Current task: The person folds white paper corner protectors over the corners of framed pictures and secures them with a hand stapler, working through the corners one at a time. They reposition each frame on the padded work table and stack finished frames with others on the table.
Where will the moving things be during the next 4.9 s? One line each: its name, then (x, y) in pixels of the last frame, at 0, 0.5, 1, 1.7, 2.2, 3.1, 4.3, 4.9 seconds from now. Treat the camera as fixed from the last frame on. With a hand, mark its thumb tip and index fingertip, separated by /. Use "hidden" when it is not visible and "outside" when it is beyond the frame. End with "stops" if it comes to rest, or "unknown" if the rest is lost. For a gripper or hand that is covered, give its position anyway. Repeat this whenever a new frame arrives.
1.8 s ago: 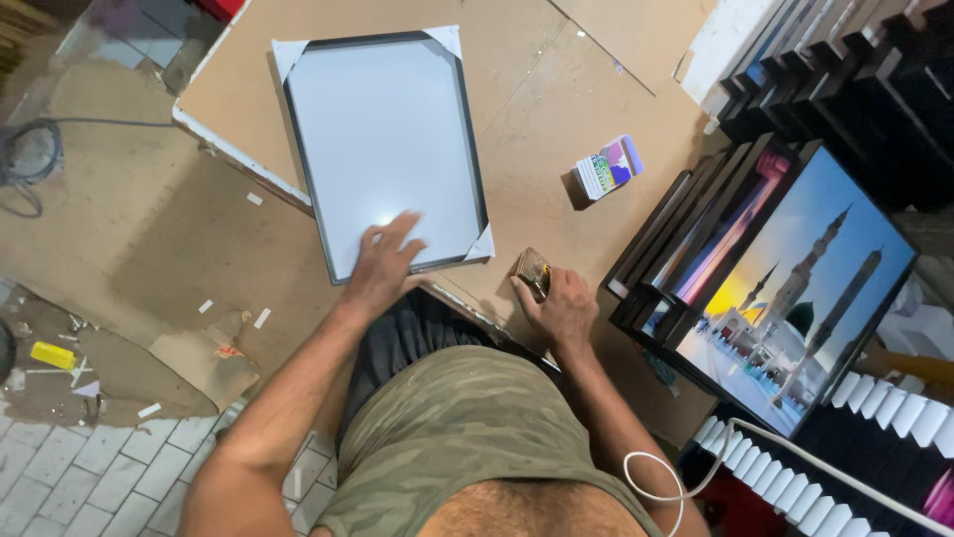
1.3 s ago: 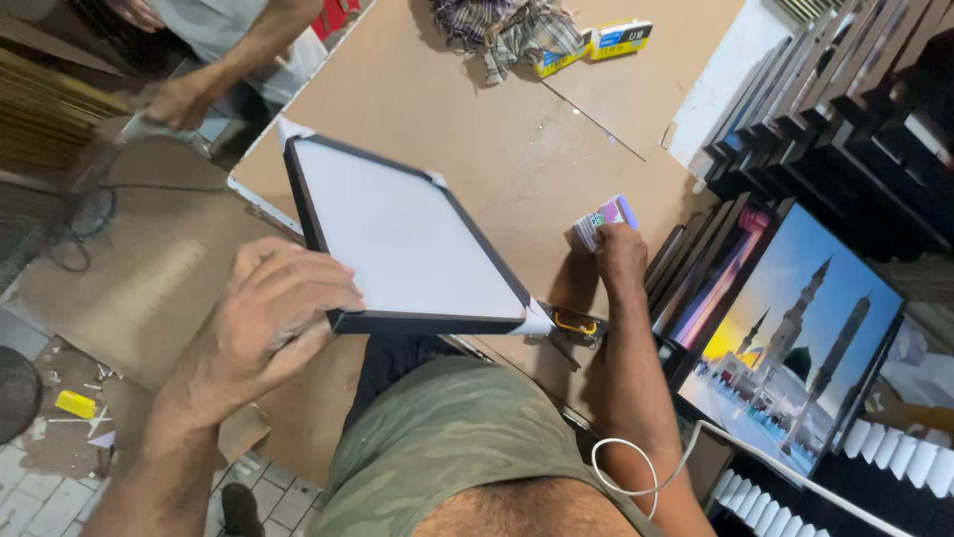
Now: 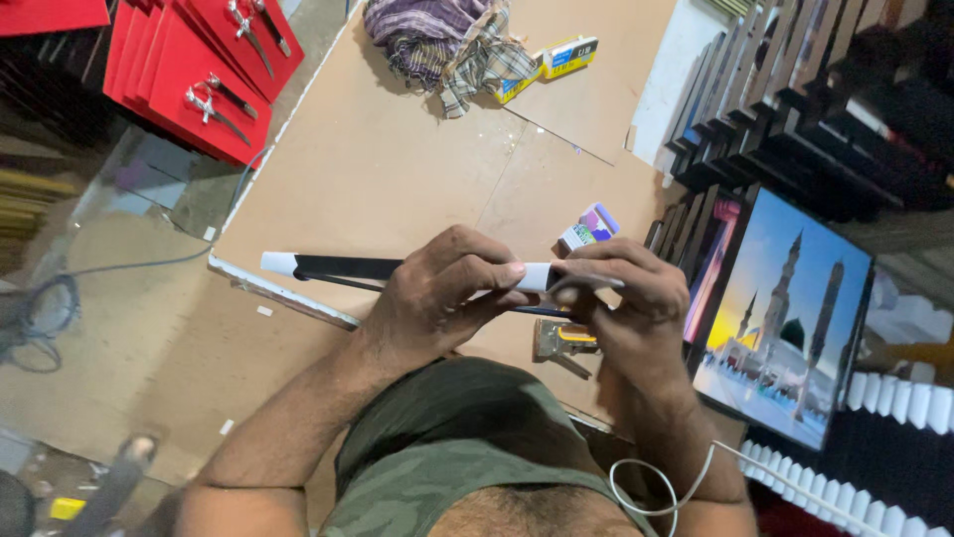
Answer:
black-framed blue tree picture: (410, 279) (451, 275) (411, 247) (407, 245) (427, 254) outside outside outside
metal hand stapler with yellow trim: (566, 342) (566, 342) (553, 346) (532, 327) (594, 345) (616, 349) stops
white paper corner protector: (549, 277) (563, 262) (519, 300) (513, 300) (539, 302) hidden hidden hidden
left hand: (526, 304)/(519, 269) (544, 293)/(556, 244) (525, 319)/(523, 304) (519, 315)/(516, 299) (483, 321)/(477, 308) (586, 387)/(576, 372) (572, 385)/(565, 380) (728, 382)/(702, 353)
right hand: (566, 278)/(568, 263) (595, 289)/(608, 288) (554, 360)/(567, 344) (521, 332)/(532, 328) (578, 360)/(601, 347) outside outside outside

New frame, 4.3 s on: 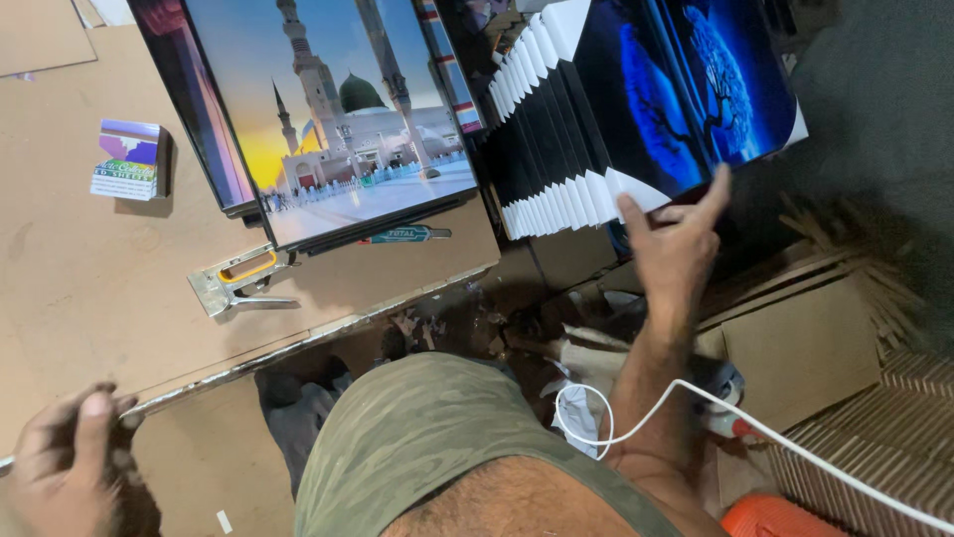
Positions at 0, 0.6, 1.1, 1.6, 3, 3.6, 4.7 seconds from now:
black-framed mosque picture: (331, 101) (331, 101) (216, 117) outside outside outside outside
metal hand stapler with yellow trim: (241, 285) (241, 285) (241, 285) (241, 285) (241, 285) hidden (222, 323)
white paper corner protector: hidden hidden hidden hidden outside outside (132, 350)
left hand: (96, 406)/(92, 405) (292, 243)/(264, 233) (99, 220)/(85, 216) outside outside outside (160, 364)/(130, 354)
right hand: (625, 207)/(725, 173) (604, 200)/(653, 172) (558, 210)/(631, 184) (138, 166)/(143, 163) outside outside (217, 342)/(249, 323)

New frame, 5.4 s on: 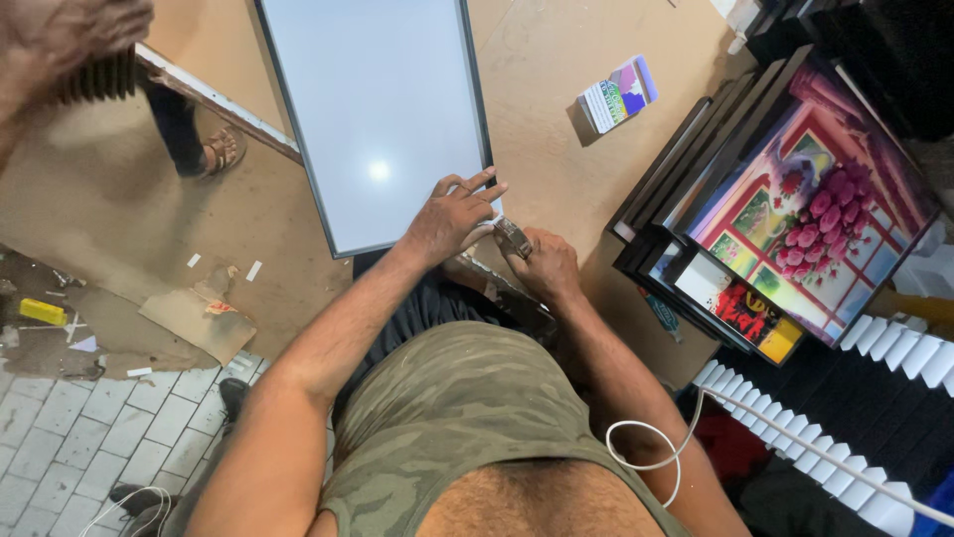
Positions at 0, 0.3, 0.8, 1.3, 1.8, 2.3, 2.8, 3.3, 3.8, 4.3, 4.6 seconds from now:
black-framed mosque picture: (377, 104) (376, 106) (362, 146) (356, 13) outside (360, 14) outside (350, 50) (350, 57) (353, 58) (365, 48)
metal hand stapler with yellow trim: (513, 239) (543, 232) (559, 238) (559, 238) (559, 238) (559, 238) (552, 229) (523, 217) (499, 182) (543, 185) (549, 204)
white paper corner protector: (493, 213) (492, 210) (574, 227) (654, 100) (616, 33) outside outside outside outside outside outside
white paper corner protector: hidden hidden hidden (753, 14) (560, 7) (543, 125) (527, 99) (487, 150) (485, 155) (483, 156) (517, 140)
left hand: (496, 231)/(493, 215) (390, 242)/(388, 221) (239, 258)/(275, 220) (548, 67)/outside (513, 11)/outside (521, 158)/(556, 21) (503, 145)/(514, 91) (481, 182)/(480, 159) (478, 176)/(483, 153) (353, 174)/(333, 139) (240, 140)/(252, 123)
right hand: (501, 243)/(518, 248) (524, 234)/(562, 234) (598, 99)/(608, 94) (769, 62)/(787, 54) (604, 55)/(633, 13) (577, 85)/(567, 104) (544, 235)/(576, 200) (516, 233)/(531, 236) (487, 202)/(505, 203) (536, 172)/(568, 182) (596, 87)/(612, 76)

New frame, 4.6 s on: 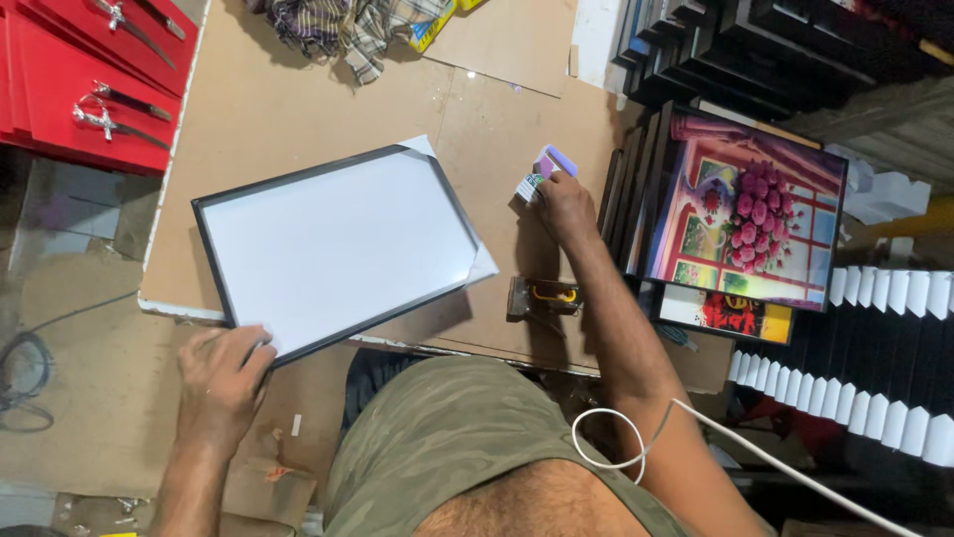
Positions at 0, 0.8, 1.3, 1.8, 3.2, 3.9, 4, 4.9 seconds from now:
black-framed mosque picture: (340, 251) (257, 292) (266, 287) (327, 314) (306, 232) (303, 231) (296, 247) (269, 343)
metal hand stapler with yellow trim: (543, 301) (543, 301) (543, 301) (543, 301) (457, 298) (505, 311) stops
white paper corner protector: (419, 146) hidden hidden hidden hidden (168, 163) (138, 162) hidden
white paper corner protector: (481, 265) hidden hidden hidden hidden (325, 112) (312, 137) hidden
white paper corner protector: hidden (434, 237) (401, 233) (427, 306) (429, 282) (431, 280) (447, 285) hidden
left hand: (268, 362)/(275, 346) (402, 283)/(352, 204) (394, 269)/(360, 243) (435, 339)/(410, 271) (436, 298)/(426, 286) (292, 358)/(299, 347) (292, 397)/(284, 376) (402, 299)/(344, 244)
right hand: (527, 195)/(536, 182) (478, 243)/(503, 212) (459, 257)/(476, 229) (419, 264)/(416, 298) (451, 309)/(465, 298) (516, 201)/(533, 184) (523, 194)/(532, 189) (473, 280)/(478, 255)

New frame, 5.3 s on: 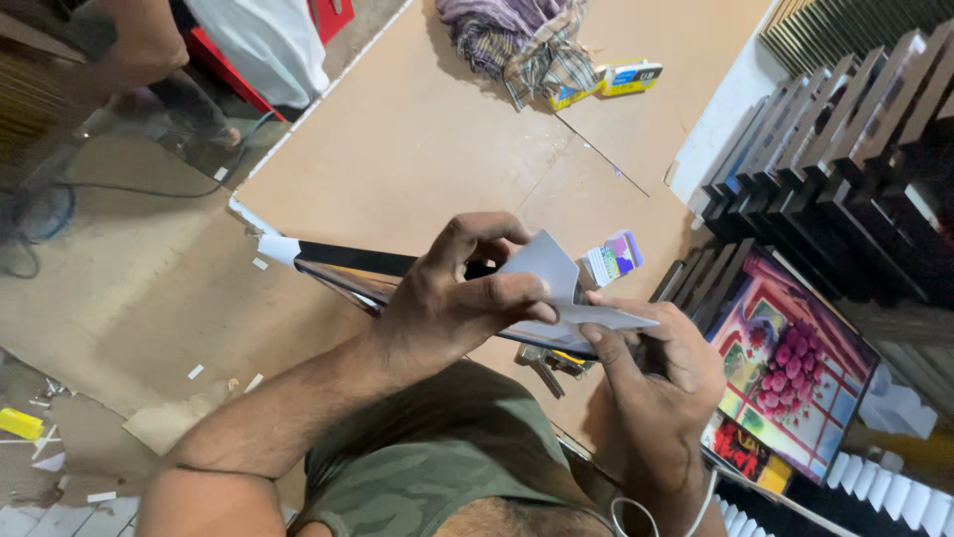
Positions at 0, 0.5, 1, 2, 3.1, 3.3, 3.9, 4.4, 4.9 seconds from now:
black-framed mosque picture: (425, 291) (406, 330) (408, 263) (412, 228) (864, 475) outside outside outside outside
metal hand stapler with yellow trim: (549, 362) (549, 362) (549, 362) (511, 340) (553, 350) stops
white paper corner protector: (563, 286) (532, 363) (558, 310) (502, 310) hidden hidden hidden hidden hidden
left hand: (543, 312)/(540, 289) (515, 389)/(524, 336) (531, 343)/(541, 302) (497, 327)/(500, 312) (826, 414)/(817, 397) (841, 500)/(853, 470) (673, 398)/(666, 381) (674, 394)/(669, 379) (658, 385)/(651, 370)
right hand: (587, 324)/(601, 295) (549, 332)/(538, 348) (565, 335)/(582, 321) (504, 343)/(517, 345) outside outside outside outside outside

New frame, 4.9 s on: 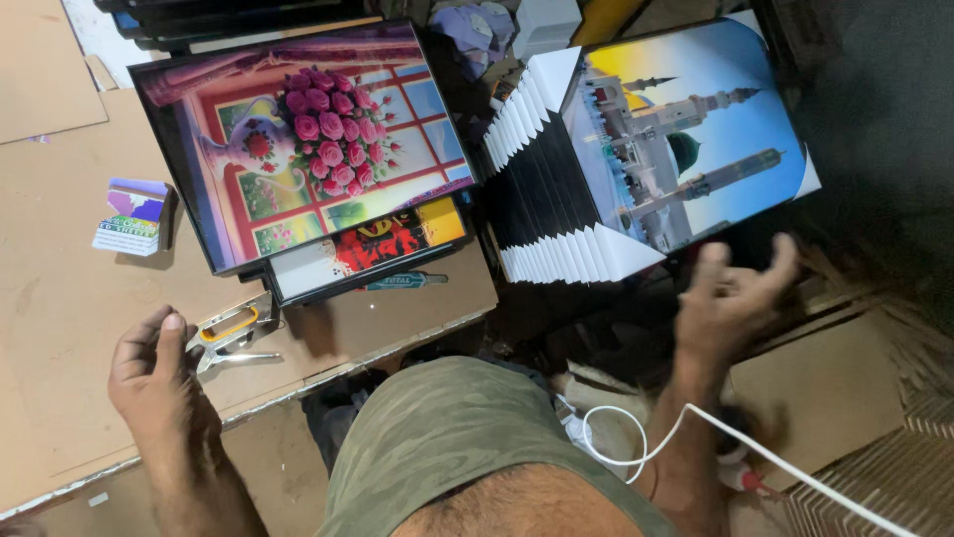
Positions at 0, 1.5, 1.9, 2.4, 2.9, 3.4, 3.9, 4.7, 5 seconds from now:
black-framed pink roses picture: (306, 145) outside outside outside outside outside outside outside outside
metal hand stapler with yellow trim: (234, 334) (234, 334) (234, 334) (234, 334) (234, 334) (234, 334) (234, 334) (234, 334) (180, 343)
left hand: (171, 320)/(164, 311) outside outside outside outside outside outside outside outside
right hand: (711, 245)/(773, 234) outside (13, 265)/(25, 245) outside outside outside outside outside (98, 392)/(74, 348)

